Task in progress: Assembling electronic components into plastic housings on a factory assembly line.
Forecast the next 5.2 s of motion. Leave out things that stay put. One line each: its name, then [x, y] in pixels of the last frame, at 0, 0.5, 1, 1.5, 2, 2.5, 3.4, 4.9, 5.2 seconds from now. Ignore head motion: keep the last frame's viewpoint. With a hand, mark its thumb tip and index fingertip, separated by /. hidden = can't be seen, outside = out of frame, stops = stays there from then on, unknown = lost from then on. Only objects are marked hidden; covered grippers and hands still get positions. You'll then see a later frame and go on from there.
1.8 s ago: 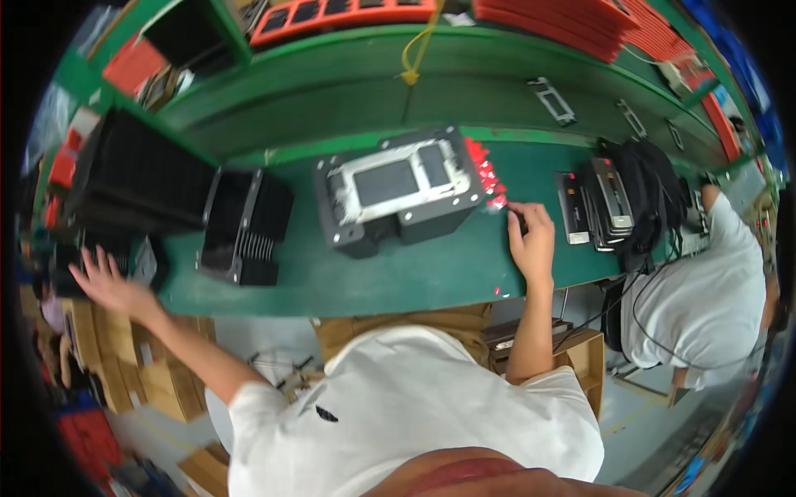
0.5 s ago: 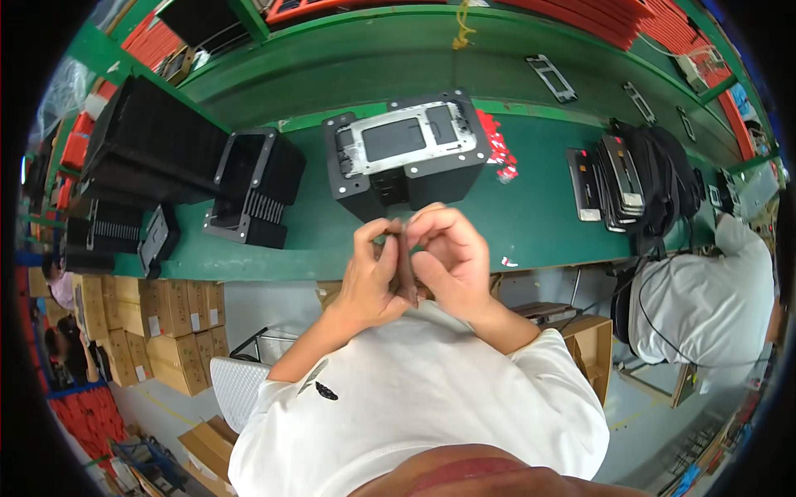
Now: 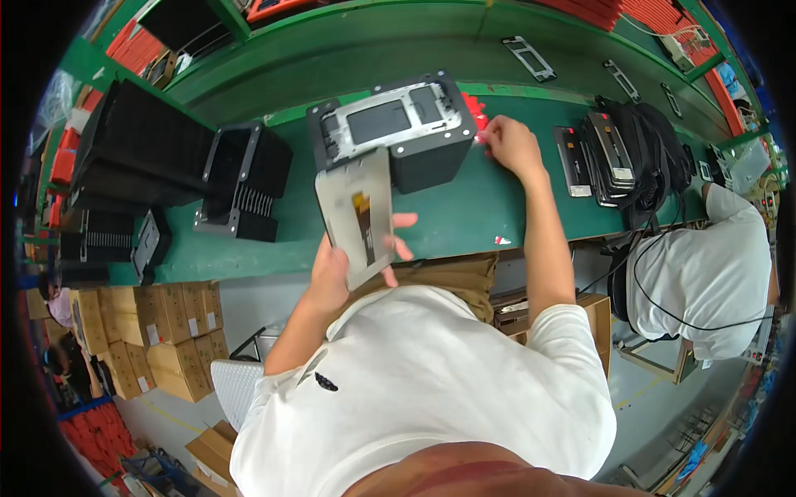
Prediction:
black pick tool on yellow cord: [439, 55] [439, 55] [439, 55] [439, 55] [439, 55] [439, 55] [378, 165] hidden [491, 123]
phone screen panel: [358, 219] [342, 163] [390, 104] [393, 114] [389, 116] [384, 124] [220, 176] stops
silver phone mid-frame: [529, 58] [529, 58] [529, 58] [529, 58] [529, 58] [529, 58] [529, 58] [455, 48] [424, 59]
left hand: [348, 247]/[380, 188] [282, 188]/[351, 139] [388, 130]/[374, 61] [390, 140]/[384, 59] [388, 144]/[379, 63] [340, 146]/[333, 98] [349, 155]/[355, 104] [374, 199]/[303, 116] [359, 203]/[290, 110]
right hand: [491, 119]/[496, 125] [426, 218]/[394, 213] [469, 69]/[444, 49] [449, 105]/[432, 60] [444, 108]/[430, 61] [445, 101]/[430, 58] [407, 167]/[396, 169] [457, 55]/[462, 52] [440, 52]/[444, 48]

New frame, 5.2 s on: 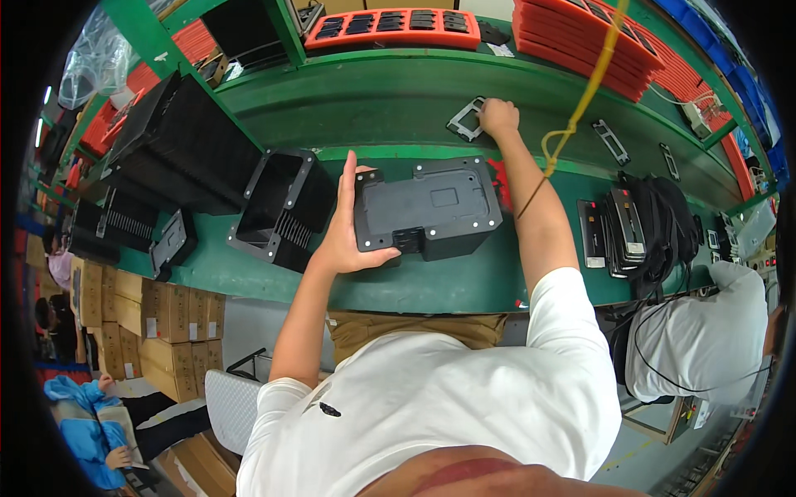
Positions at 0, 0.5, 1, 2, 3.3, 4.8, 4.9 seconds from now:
phone screen panel: hidden hidden hidden [644, 228] [418, 242] [433, 196] [434, 196]
silver phone mid-frame: [469, 118] [435, 161] [407, 216] [466, 228] [466, 228] hidden hidden
left hand: [400, 252]/[349, 151] [396, 254]/[337, 145] [394, 252]/[384, 167] [445, 331]/[469, 295] [364, 244]/[436, 217] [424, 222]/[413, 126] [424, 222]/[414, 127]
right hand: [483, 113]/[487, 109] [466, 147]/[476, 151] [448, 200]/[460, 204] [639, 242]/[646, 236] [482, 248]/[469, 220] [477, 195]/[470, 138] [478, 194]/[472, 138]

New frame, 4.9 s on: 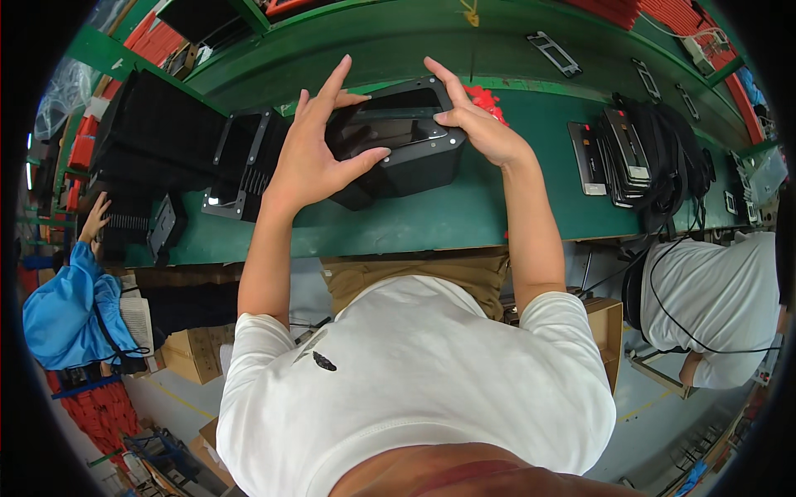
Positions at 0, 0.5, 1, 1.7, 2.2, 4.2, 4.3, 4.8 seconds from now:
black pick tool on yellow cord: [473, 52] [473, 52] [456, 94] [391, 180] [456, 136] [433, 62] stops
phone screen panel: [386, 125] [382, 132] [374, 135] [374, 135] [282, 145] [231, 157] stops
black plastic fixture tray: [393, 130] [393, 130] [393, 130] [393, 130] [297, 140] [233, 160] stops
silver phone mid-frame: [553, 53] [553, 53] [553, 53] [553, 53] [553, 53] [365, 135] [366, 137] [381, 132]
left hand: [381, 154]/[348, 59] [335, 162]/[339, 119] [334, 157]/[339, 114] [355, 189]/[350, 122] [309, 172]/[285, 118] [374, 192]/[342, 149] [378, 190]/[344, 150] [306, 240]/[297, 240]
right hand: [439, 117]/[428, 64] [460, 91]/[447, 64] [420, 73]/[442, 100] [411, 211]/[428, 224] [461, 103]/[473, 151] [403, 126]/[417, 126] [399, 130]/[414, 132] [596, 138]/[605, 124]

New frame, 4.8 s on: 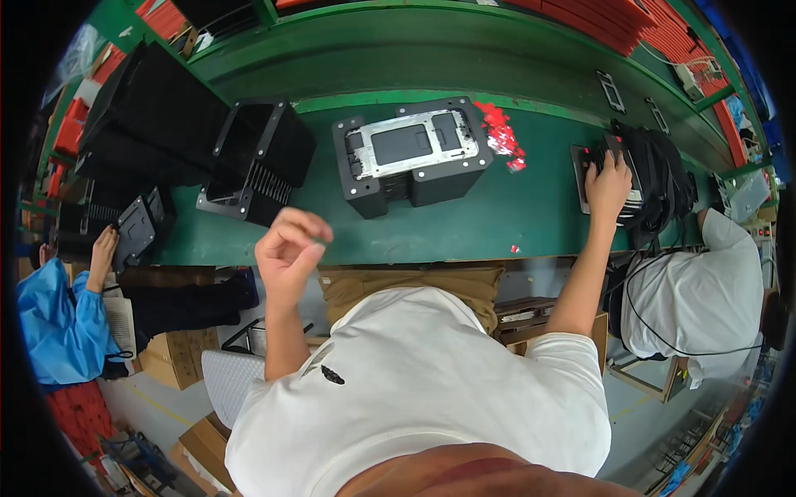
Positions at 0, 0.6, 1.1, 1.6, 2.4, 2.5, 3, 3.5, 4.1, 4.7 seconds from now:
black pick tool on yellow cord: [471, 80] [471, 80] [471, 80] [471, 80] [471, 80] [471, 80] [471, 80] [471, 80] [471, 80] [410, 164]
phone screen panel: [618, 168] [636, 163] [445, 253] [379, 211] [398, 126] [412, 129] [425, 141] [417, 145] stops
left hand: [324, 247]/[314, 248] [404, 285]/[407, 269] [450, 282]/[460, 241] [340, 229]/[411, 192] [387, 157]/[366, 86] [402, 156]/[384, 83] [421, 164]/[410, 82] [410, 171]/[398, 88] [360, 175]/[356, 128] [367, 184]/[370, 134]
right hand: [593, 159]/[603, 146] [638, 188]/[641, 182] [461, 254]/[460, 238] [512, 142]/[517, 146] [492, 80]/[473, 73] [485, 80]/[465, 68] [465, 124]/[444, 88] [455, 134]/[444, 85] [463, 120]/[449, 82] [420, 215]/[432, 227]

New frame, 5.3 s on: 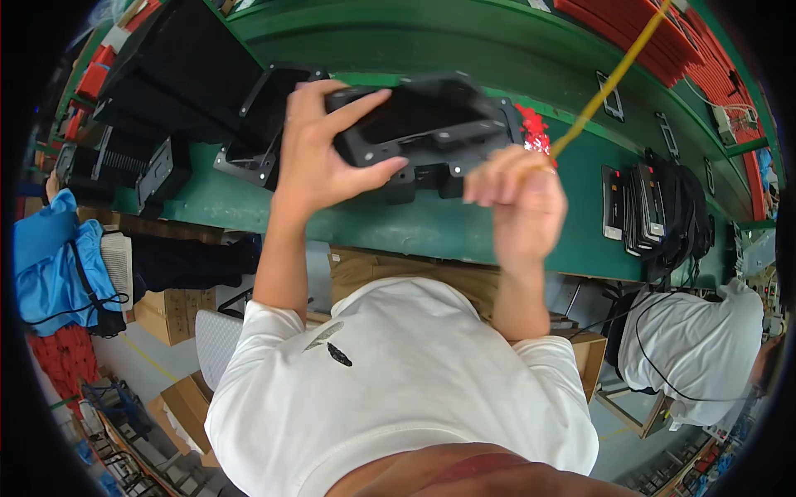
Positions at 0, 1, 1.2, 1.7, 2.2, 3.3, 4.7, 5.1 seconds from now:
black pick tool on yellow cord: [498, 174] hidden hidden [549, 24] stops
phone screen panel: [408, 118] [264, 114] stops
phone screen panel: [612, 203] [612, 203] [612, 203] [612, 203] [612, 203] [612, 187] [432, 180] [442, 144]
black plastic fixture tray: [410, 122] [266, 119] stops
silver phone mid-frame: [609, 96] [554, 80] [538, 80] [455, 121] [438, 136] [485, 142] stops
left hand: [383, 162]/[378, 96] [266, 163]/[238, 136] [268, 162]/[239, 135] [307, 164]/[262, 122] [432, 195]/[406, 143] [351, 229]/[365, 230] [376, 181]/[449, 164] [388, 176]/[432, 138]
right hand: [539, 175]/[506, 197] [568, 74]/[573, 72] [554, 76]/[561, 77] [486, 113]/[495, 109] [466, 128]/[474, 119] [610, 209]/[618, 192] [537, 153]/[537, 146] [480, 197]/[459, 185]

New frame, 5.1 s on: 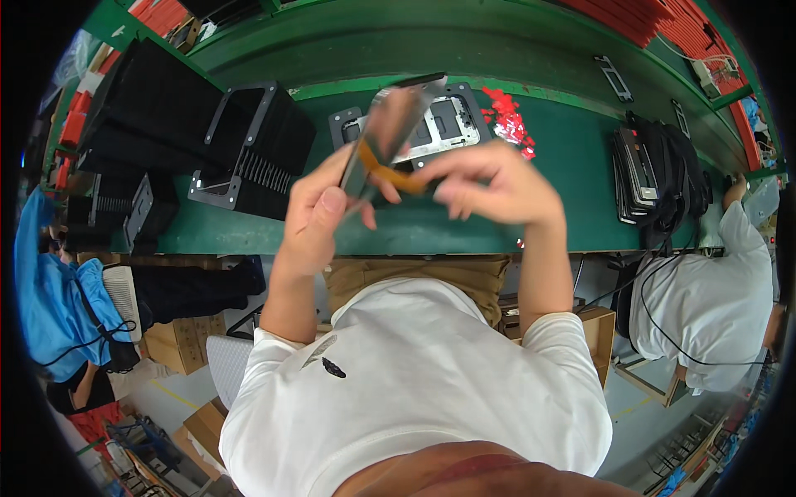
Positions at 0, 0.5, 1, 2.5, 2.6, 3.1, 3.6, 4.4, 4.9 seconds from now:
black pick tool on yellow cord: outside outside outside outside outside [412, 174] [482, 143] hidden hidden
phone screen panel: [386, 139] [424, 111] [421, 130] [408, 134] [408, 134] [408, 134] [287, 118] [226, 133] [230, 138]
black plastic fixture tray: [417, 130] [417, 130] [417, 130] [417, 130] [417, 130] [417, 130] [299, 114] [229, 141] [235, 144]
silver phone mid-frame: [613, 78] [613, 78] [613, 78] [613, 78] [613, 78] [613, 78] [613, 78] [565, 58] [483, 55]
left hand: [335, 180]/[382, 135] [414, 139]/[398, 73] [413, 153]/[400, 73] [363, 161]/[368, 117] [364, 162]/[371, 119] [364, 178]/[373, 128] [302, 166]/[281, 110] [237, 182]/[201, 154] [242, 186]/[205, 155]
right hand: [443, 185]/[422, 177] [481, 84]/[456, 68] [464, 118]/[452, 76] [528, 16]/[520, 13] outside [427, 198]/[432, 217] [533, 126]/[512, 155] [564, 66]/[574, 61] [501, 52]/[510, 49]

